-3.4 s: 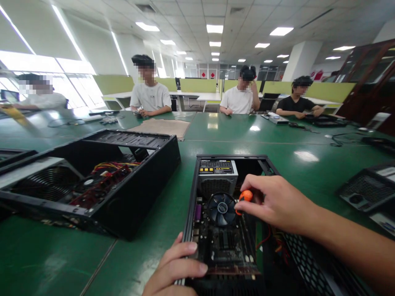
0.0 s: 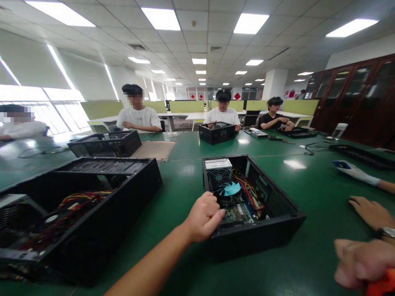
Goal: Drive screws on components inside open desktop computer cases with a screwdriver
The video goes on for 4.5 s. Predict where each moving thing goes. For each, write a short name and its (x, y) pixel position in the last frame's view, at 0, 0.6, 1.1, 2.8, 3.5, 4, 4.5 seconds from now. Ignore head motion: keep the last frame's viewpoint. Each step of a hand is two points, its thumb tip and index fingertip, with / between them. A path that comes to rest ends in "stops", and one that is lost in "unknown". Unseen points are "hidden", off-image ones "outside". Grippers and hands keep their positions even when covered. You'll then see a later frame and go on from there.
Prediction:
orange and black screwdriver: hidden hidden (301, 260) (222, 251) (194, 255) (251, 240) (296, 229)
open computer case with turquoise fan: (247, 201) (224, 268) (228, 261) (208, 275) (202, 280) (223, 253) (216, 232)
left hand: (226, 211)/(213, 223) (192, 259)/(237, 219) (203, 267)/(241, 228) outside outside outside/(209, 287) (286, 264)/(282, 255)

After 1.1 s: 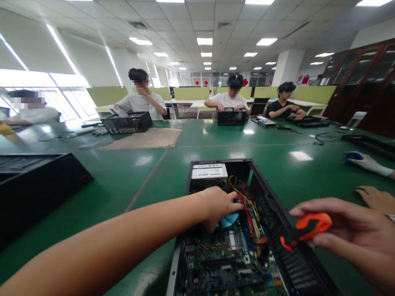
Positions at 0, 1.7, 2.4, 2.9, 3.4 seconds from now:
orange and black screwdriver: (305, 229) (231, 221) (202, 225) (255, 216) (298, 209)
open computer case with turquoise fan: (235, 230) (233, 234) (230, 232) (240, 218) (227, 206)
left hand: (210, 236)/(245, 207) outside outside (230, 289)/(216, 250) (287, 237)/(284, 229)
right hand: (307, 237)/(298, 214) (236, 224)/(223, 226) (201, 234)/(206, 229) unknown

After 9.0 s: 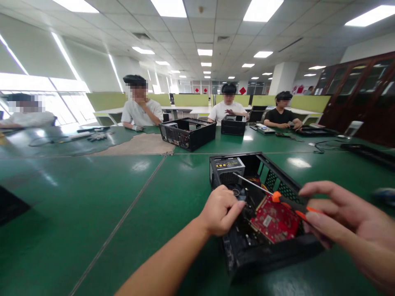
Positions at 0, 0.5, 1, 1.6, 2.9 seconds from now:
orange and black screwdriver: (290, 205) (234, 216) (219, 223) (220, 222) (192, 215)
open computer case with red card and black fan: (262, 210) (226, 262) (214, 251) (216, 250) (211, 257)
left hand: (243, 203)/(229, 217) (164, 270)/outside (164, 273)/(158, 295) (167, 272)/(159, 294) (164, 275)/outside
right hand: (303, 213)/(293, 198) (238, 214)/(225, 197) (224, 225)/(210, 219) (226, 224)/(212, 216) (195, 212)/(182, 205)

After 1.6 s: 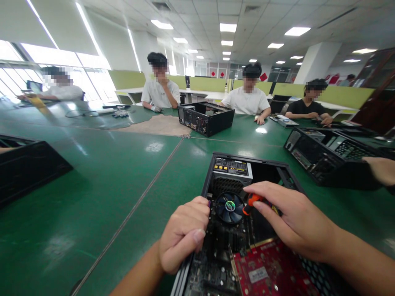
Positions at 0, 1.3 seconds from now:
orange and black screwdriver: (252, 202) (221, 191)
right hand: (258, 204)/(243, 195) (225, 189)/(211, 181)

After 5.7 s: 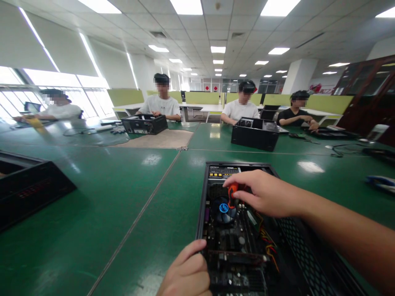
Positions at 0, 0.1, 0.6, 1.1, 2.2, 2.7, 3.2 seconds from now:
orange and black screwdriver: (233, 193) (221, 192) (216, 194) (215, 193) (373, 245) (297, 238) (281, 253)
open computer case with blue-logo fan: (250, 230) (249, 232) (250, 233) (249, 236) (239, 201) (133, 184) (115, 178)
left hand: (205, 273)/outside (202, 270)/outside (202, 269)/outside (212, 279)/outside (314, 256)/(308, 234) (190, 155)/(189, 149) (220, 211)/(219, 210)
right hand: (233, 195)/(223, 192) (225, 194)/(215, 191) (219, 195)/(207, 192) (212, 197)/(210, 192) (351, 221)/(338, 210) (288, 238)/(278, 224) (283, 267)/(263, 238)

